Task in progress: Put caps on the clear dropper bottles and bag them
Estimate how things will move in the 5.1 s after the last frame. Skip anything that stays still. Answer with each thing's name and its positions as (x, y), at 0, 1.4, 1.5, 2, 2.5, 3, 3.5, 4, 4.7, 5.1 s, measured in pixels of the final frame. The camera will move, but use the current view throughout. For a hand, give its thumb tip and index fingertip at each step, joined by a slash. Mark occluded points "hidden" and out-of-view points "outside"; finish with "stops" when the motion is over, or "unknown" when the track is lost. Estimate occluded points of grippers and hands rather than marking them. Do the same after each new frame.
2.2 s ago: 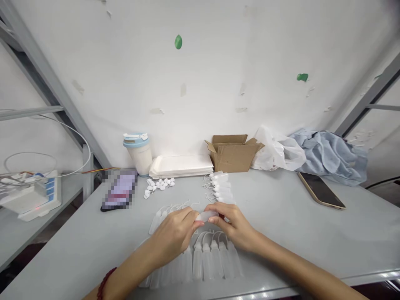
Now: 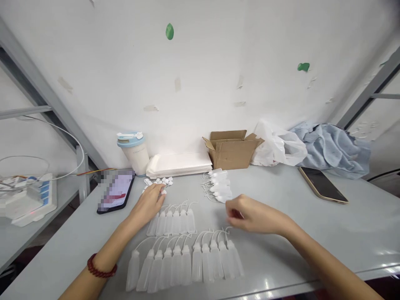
clear dropper bottle: (236, 261) (208, 224) (207, 225) (209, 222) (209, 226) (210, 226) (209, 224) (210, 226) (208, 219) (208, 217)
small white cap: (163, 192) (199, 219) (198, 218) (201, 220) (200, 223) (200, 222) (200, 221) (201, 223) (198, 221) (198, 221)
left hand: (165, 193)/(167, 188) (200, 219)/(209, 222) (199, 219)/(206, 221) (200, 223)/(206, 233) (202, 226)/(204, 230) (204, 222)/(197, 243) (201, 219)/(199, 232) (202, 224)/(200, 239) (201, 220)/(197, 237) (200, 219)/(197, 241)
right hand: (231, 219)/(238, 225) (207, 228)/(212, 237) (207, 226)/(212, 237) (209, 212)/(209, 216) (209, 215)/(209, 216) (210, 214)/(210, 217) (210, 213)/(209, 216) (209, 214)/(210, 217) (209, 216)/(204, 217) (211, 214)/(206, 217)

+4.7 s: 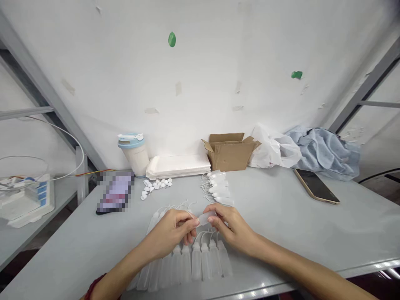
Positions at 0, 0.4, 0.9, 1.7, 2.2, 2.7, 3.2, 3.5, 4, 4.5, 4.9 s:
clear dropper bottle: (207, 218) (207, 217) (207, 217) (207, 223) (219, 192) (223, 180) (220, 179) stops
clear dropper bottle: (225, 261) (225, 261) (225, 261) (225, 261) (225, 261) (225, 261) (225, 261) (225, 261) (231, 254) (236, 248) (214, 227)
small white cap: (198, 221) (198, 220) (197, 221) (197, 223) (209, 191) (216, 180) (213, 179) hidden hidden hidden hidden
small white cap: hidden hidden hidden hidden hidden hidden hidden hidden (168, 193) (184, 205) (195, 228)
left hand: (201, 220)/(197, 237) (200, 218)/(197, 240) (201, 222)/(196, 244) (202, 225)/(192, 248) (175, 198)/(178, 197) (169, 188)/(176, 189) (170, 190)/(177, 190) (173, 190)/(177, 192) (175, 192)/(169, 197) (189, 205)/(185, 207) (200, 236)/(200, 231)
right hand: (209, 216)/(204, 217) (211, 214)/(205, 217) (211, 214)/(205, 215) (211, 223)/(205, 223) (218, 191)/(213, 189) (223, 182)/(222, 178) (224, 183)/(222, 183) (229, 236)/(241, 241) (227, 258)/(247, 263) (234, 257)/(249, 252) (215, 234)/(216, 239)

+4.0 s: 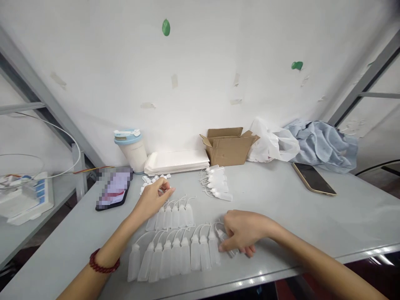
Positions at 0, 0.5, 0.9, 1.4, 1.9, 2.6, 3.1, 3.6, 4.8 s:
clear dropper bottle: (229, 245) (233, 239) (212, 220) (207, 224) (204, 215) (204, 219) (203, 214) (206, 215) (204, 207)
small white cap: (166, 188) (182, 200) (193, 221) (198, 216) (194, 211) (193, 215) (194, 210) (197, 212) (194, 208)
left hand: (174, 188)/(168, 192) (188, 200)/(183, 201) (198, 228)/(199, 224) (203, 222)/(203, 222) (199, 216)/(200, 213) (198, 220)/(202, 217) (196, 210)/(196, 218) (199, 209)/(196, 219) (196, 211)/(198, 210)
right hand: (226, 249)/(245, 253) (232, 248)/(247, 243) (213, 227)/(215, 232) (209, 232)/(212, 239) (206, 213)/(208, 204) (207, 216)/(209, 206) (206, 212)/(211, 203) (207, 208)/(210, 203) (207, 204)/(207, 215)

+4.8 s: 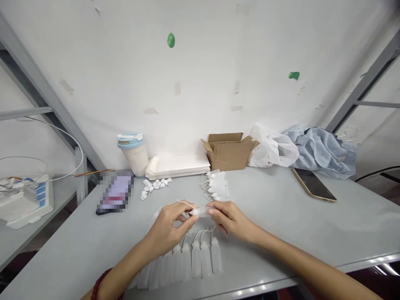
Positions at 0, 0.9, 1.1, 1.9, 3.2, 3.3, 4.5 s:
clear dropper bottle: (205, 212) (206, 218) (206, 216) (220, 169) stops
clear dropper bottle: (216, 257) (216, 257) (216, 257) (216, 257) (220, 253) (222, 251) (211, 218)
small white cap: (196, 212) (197, 219) (197, 216) (213, 169) (212, 173) stops
small white cap: hidden hidden hidden hidden (164, 193) (163, 194) (200, 211)
left hand: (197, 216)/(199, 215) (196, 224)/(199, 222) (195, 221)/(199, 218) (165, 189)/(171, 188) (163, 194)/(167, 194) (164, 194)/(166, 194) (199, 211)/(203, 209)
right hand: (208, 209)/(208, 220) (207, 210)/(216, 225) (206, 209)/(214, 226) (223, 170)/(220, 165) (221, 253)/(240, 260) (223, 254)/(242, 259) (207, 216)/(214, 218)

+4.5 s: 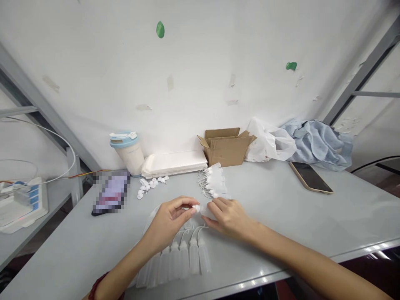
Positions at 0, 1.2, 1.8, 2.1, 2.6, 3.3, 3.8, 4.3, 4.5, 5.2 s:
clear dropper bottle: (208, 214) (203, 211) (203, 214) (205, 217) (203, 214) (202, 217) (203, 215) (202, 218) (202, 219) (223, 190)
small white cap: (197, 208) (192, 210) (191, 212) (194, 215) (192, 214) (192, 218) (192, 215) (193, 218) (193, 218) (212, 190)
left hand: (196, 208)/(200, 206) (197, 215)/(197, 214) (198, 216)/(198, 219) (197, 213)/(192, 232) (196, 211)/(191, 231) (196, 212)/(188, 234) (194, 215)/(192, 228) (195, 218)/(187, 236) (194, 220)/(189, 234) (158, 188)/(158, 193)
right hand: (204, 212)/(212, 215) (207, 216)/(206, 216) (204, 219)/(205, 214) (204, 218)/(206, 214) (205, 217)/(203, 209) (204, 222)/(201, 214) (204, 214)/(201, 211) (204, 221)/(200, 215) (205, 215)/(205, 225) (219, 187)/(221, 187)

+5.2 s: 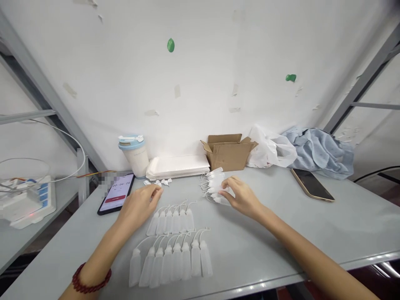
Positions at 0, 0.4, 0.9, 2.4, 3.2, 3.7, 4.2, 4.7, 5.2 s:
clear dropper bottle: (206, 260) (206, 260) (206, 260) (202, 225) (202, 217) (204, 217) (204, 216) (204, 216) (208, 215)
small white cap: hidden hidden (146, 196) (196, 213) (192, 216) (195, 216) (195, 216) (193, 216) (197, 217)
left hand: (162, 190)/(162, 194) (141, 192)/(143, 194) (147, 198)/(143, 202) (197, 215)/(200, 213) (197, 218)/(199, 219) (197, 216)/(196, 232) (198, 214)/(197, 232) (198, 212)/(192, 233) (202, 220)/(202, 226)
right hand: (221, 190)/(223, 191) (222, 195)/(224, 198) (217, 214)/(218, 217) (206, 236)/(205, 242) (208, 213)/(208, 218) (210, 210)/(210, 215) (211, 209)/(210, 214) (206, 222)/(205, 214) (210, 216)/(208, 214)

